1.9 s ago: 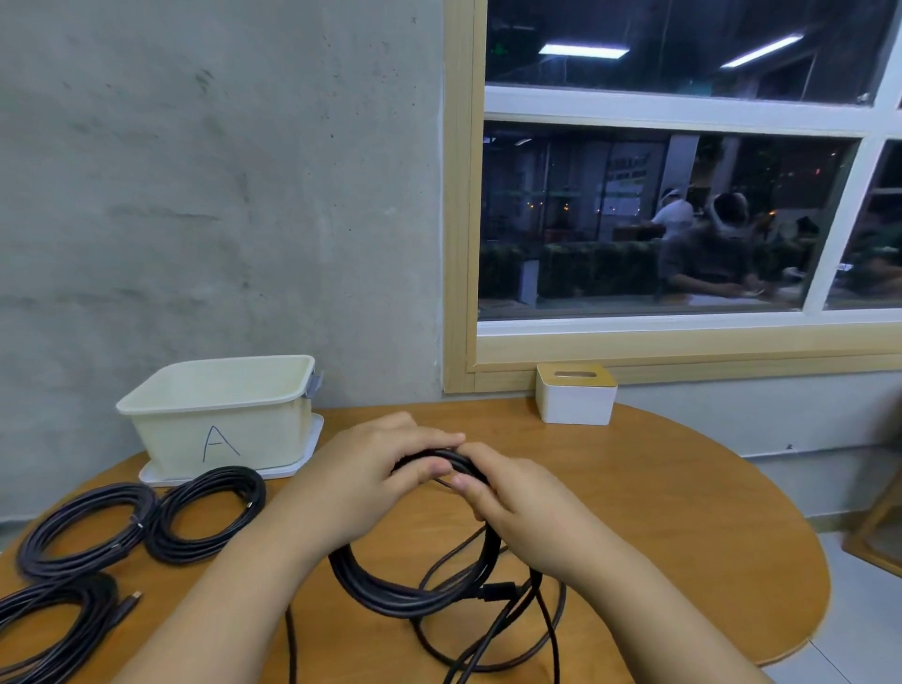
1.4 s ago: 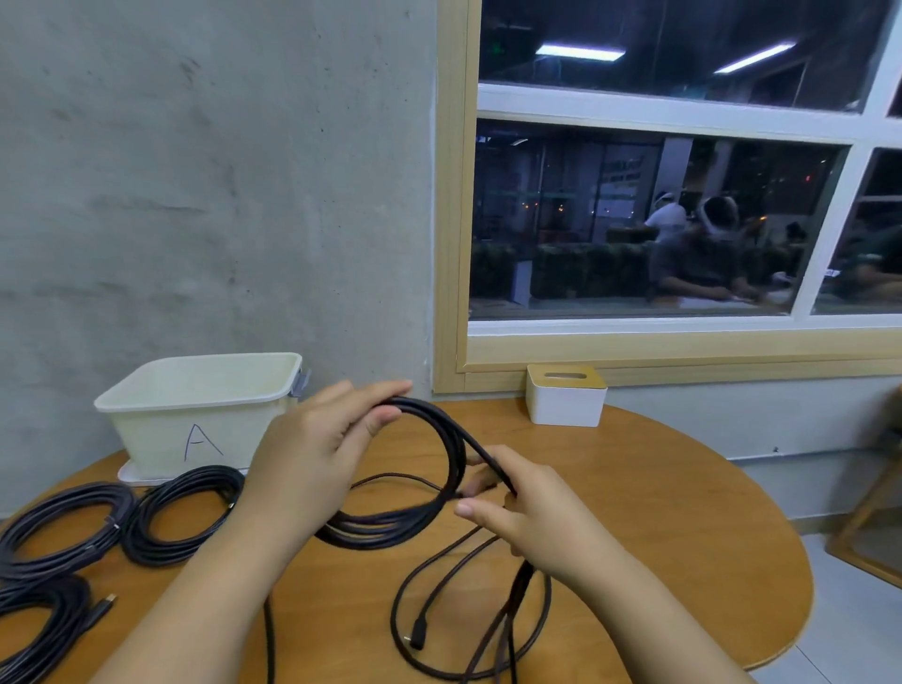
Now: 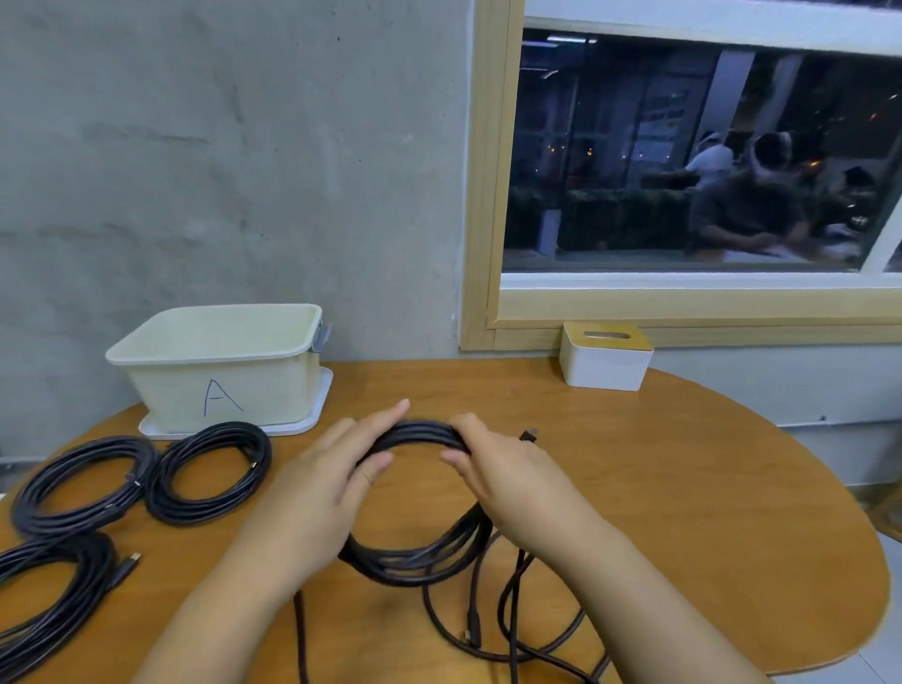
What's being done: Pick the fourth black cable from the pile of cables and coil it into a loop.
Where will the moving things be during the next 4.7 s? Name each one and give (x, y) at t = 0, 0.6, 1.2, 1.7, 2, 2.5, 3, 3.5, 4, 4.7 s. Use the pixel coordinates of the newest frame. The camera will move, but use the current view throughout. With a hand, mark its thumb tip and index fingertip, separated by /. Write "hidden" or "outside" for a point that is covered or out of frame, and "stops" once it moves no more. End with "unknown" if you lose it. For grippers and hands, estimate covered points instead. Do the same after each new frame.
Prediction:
long black cable: (430, 561) (444, 537) (426, 548) (435, 576) (444, 595) (432, 556) (437, 566) (425, 544) (381, 457) (385, 440)
left hand: (400, 456)/(422, 400) (412, 447)/(434, 402) (361, 424)/(389, 389) (408, 449)/(405, 385) (457, 472)/(478, 437) (398, 447)/(425, 406) (420, 475)/(438, 426) (444, 470)/(454, 428) (356, 360)/(360, 347) (341, 332)/(362, 318)
right hand: (433, 448)/(438, 427) (449, 459)/(486, 414) (452, 465)/(447, 461) (443, 471)/(453, 467) (441, 494)/(443, 458) (450, 509)/(453, 470) (454, 482)/(450, 454) (449, 494)/(456, 441) (514, 476)/(504, 479) (570, 473)/(584, 468)

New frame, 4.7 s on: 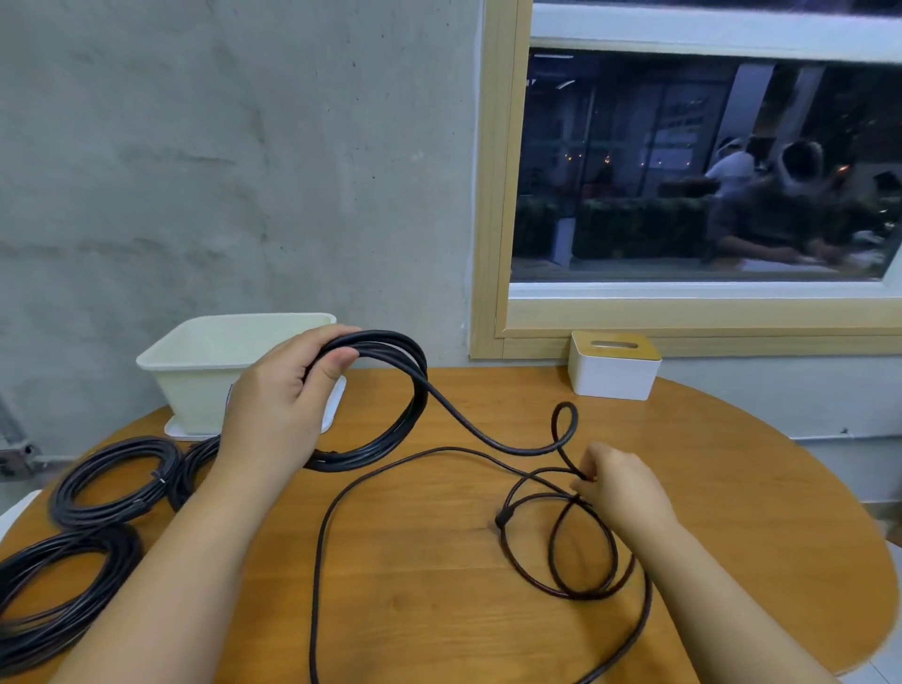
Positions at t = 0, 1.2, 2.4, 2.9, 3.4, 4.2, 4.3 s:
long black cable: (389, 441) (430, 489) (424, 581) (418, 575) (424, 583) (426, 547) (418, 528)
left hand: (347, 341)/(366, 328) (407, 396)/(424, 365) (433, 499)/(453, 440) (399, 459)/(424, 422) (388, 468)/(403, 424) (413, 435)/(424, 423) (395, 427)/(407, 408)
right hand: (569, 479)/(583, 473) (492, 462)/(488, 466) (432, 486)/(443, 461) (438, 497)/(450, 479) (445, 479)/(439, 466) (472, 481)/(476, 468) (472, 488)/(481, 487)

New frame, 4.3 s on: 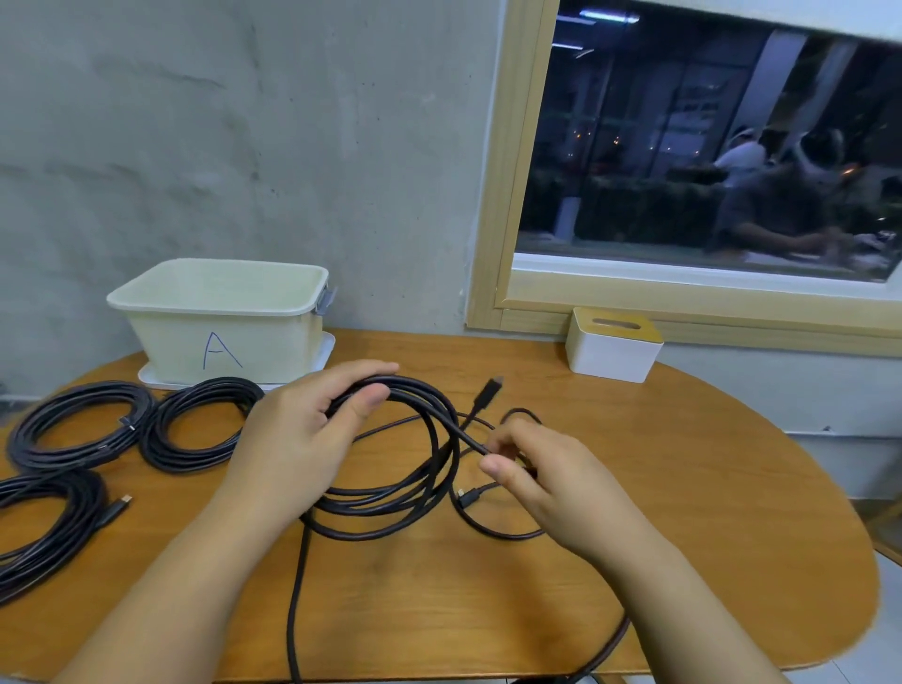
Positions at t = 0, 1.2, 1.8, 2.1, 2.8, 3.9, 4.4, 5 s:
long black cable: (409, 496) (420, 553) (420, 562) (421, 576) (436, 569) (454, 604) (451, 581) (391, 558)
left hand: (391, 384)/(406, 365) (381, 430)/(386, 373) (384, 429)/(386, 416) (388, 503)/(421, 384) (389, 413)/(410, 381) (480, 527)/(510, 429) (447, 440)/(485, 402) (367, 406)/(386, 381)
right hand: (470, 458)/(479, 457) (445, 446)/(448, 429) (452, 440)/(451, 426) (434, 463)/(438, 446) (457, 482)/(469, 447) (446, 483)/(431, 436) (473, 446)/(476, 426) (449, 443)/(433, 454)

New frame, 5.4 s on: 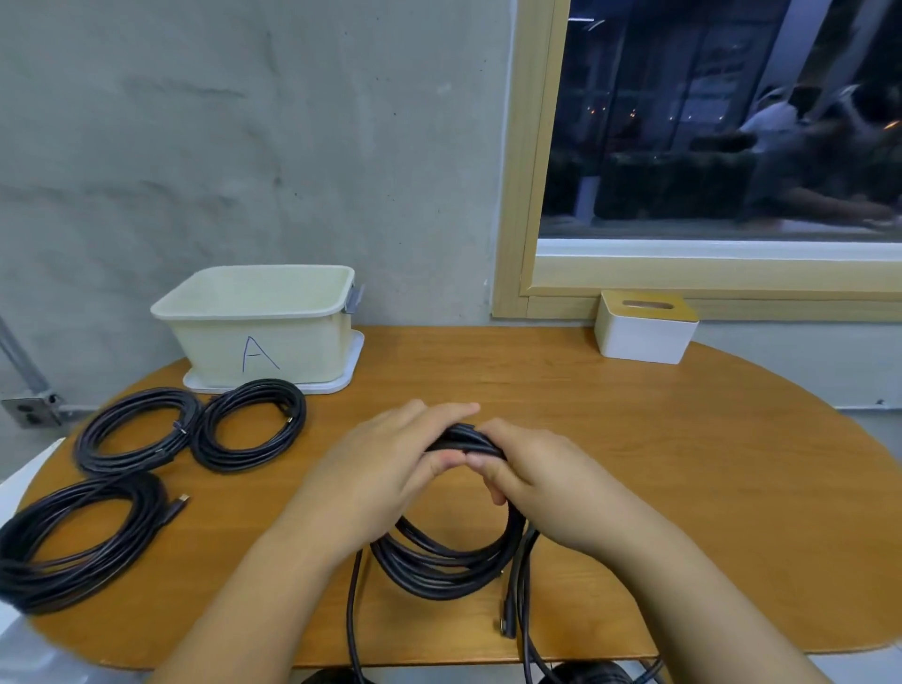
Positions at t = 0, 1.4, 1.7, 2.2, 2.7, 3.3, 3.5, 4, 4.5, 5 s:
long black cable: (451, 577) (458, 571) (456, 544) (441, 489) (450, 507) (457, 512) (456, 518) (462, 532) (465, 528) (466, 540)
left hand: (472, 451)/(485, 396) (493, 459)/(503, 405) (490, 455)/(498, 414) (411, 383)/(422, 374) (398, 364)/(418, 364) (401, 389)/(415, 355) (405, 406)/(417, 372) (459, 467)/(463, 355) (448, 462)/(487, 376) (430, 431)/(449, 372)
right hand: (461, 451)/(462, 459) (462, 462)/(449, 423) (449, 489)/(444, 433) (512, 411)/(514, 421) (538, 412)/(502, 371) (486, 421)/(482, 401) (487, 424)/(480, 415) (460, 449)/(464, 426) (463, 460)/(468, 411) (476, 465)/(481, 431)

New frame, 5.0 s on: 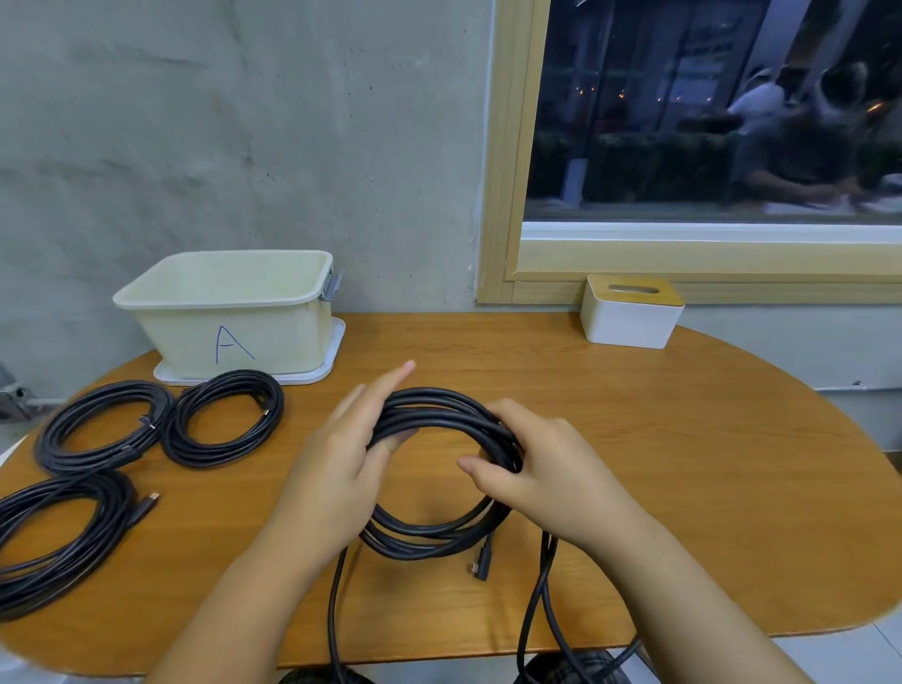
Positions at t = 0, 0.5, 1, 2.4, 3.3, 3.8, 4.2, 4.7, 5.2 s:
long black cable: (443, 539) (446, 537) (453, 571) (436, 551) (435, 513) (433, 529) (430, 565) (399, 571) (377, 519)
left hand: (405, 425)/(422, 364) (413, 442)/(424, 391) (478, 483)/(483, 392) (416, 458)/(419, 378) (399, 393)/(423, 363) (355, 400)/(378, 355) (395, 461)/(388, 378) (438, 505)/(447, 428) (399, 423)/(399, 382)
right hand: (454, 459)/(459, 424) (447, 451)/(451, 425) (436, 484)/(436, 440) (455, 459)/(459, 452) (466, 480)/(477, 416) (471, 468)/(473, 442) (453, 470)/(466, 459) (449, 524)/(450, 450) (466, 491)/(470, 442)

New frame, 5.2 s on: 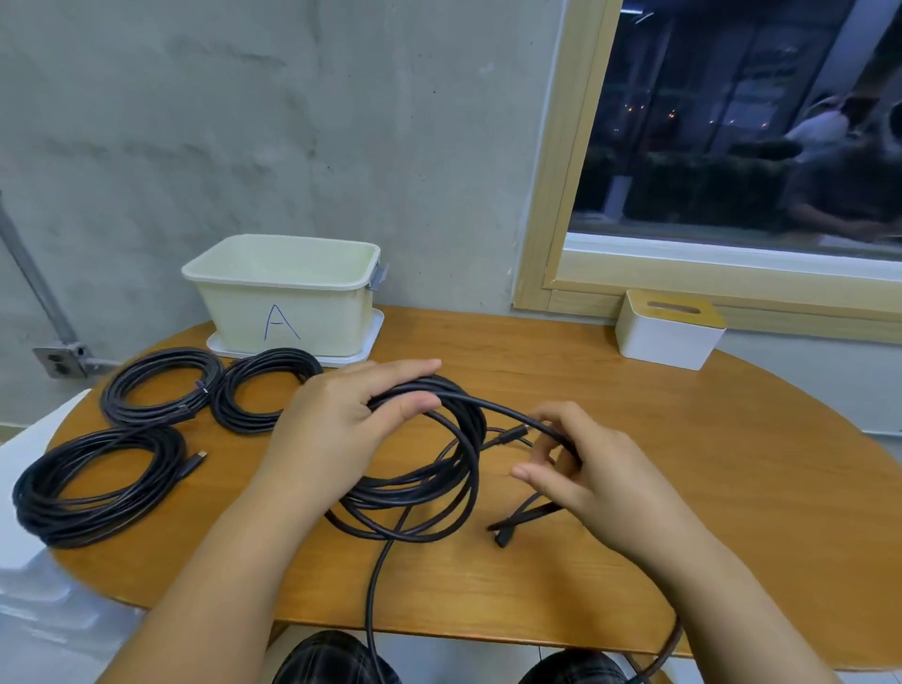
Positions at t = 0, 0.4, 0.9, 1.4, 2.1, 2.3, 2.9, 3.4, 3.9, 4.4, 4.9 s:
long black cable: (423, 487) (450, 513) (459, 514) (469, 523) (475, 547) (474, 515) (464, 475) (474, 495) (474, 521) (477, 523) (487, 536)
left hand: (452, 400)/(456, 362) (488, 439)/(496, 384) (470, 420)/(476, 373) (463, 418)/(467, 375) (509, 458)/(523, 411) (493, 430)/(502, 382) (460, 387)/(468, 350) (464, 393)/(466, 346) (436, 401)/(450, 381) (455, 436)/(452, 371) (504, 454)/(482, 441)
right hand: (506, 473)/(513, 428) (490, 433)/(466, 403) (476, 468)/(481, 407) (497, 442)/(495, 434) (487, 448)/(485, 422) (488, 442)/(496, 387) (486, 469)/(511, 412) (498, 450)/(503, 414) (497, 445)/(511, 373) (501, 443)/(495, 381) (492, 458)/(493, 402)

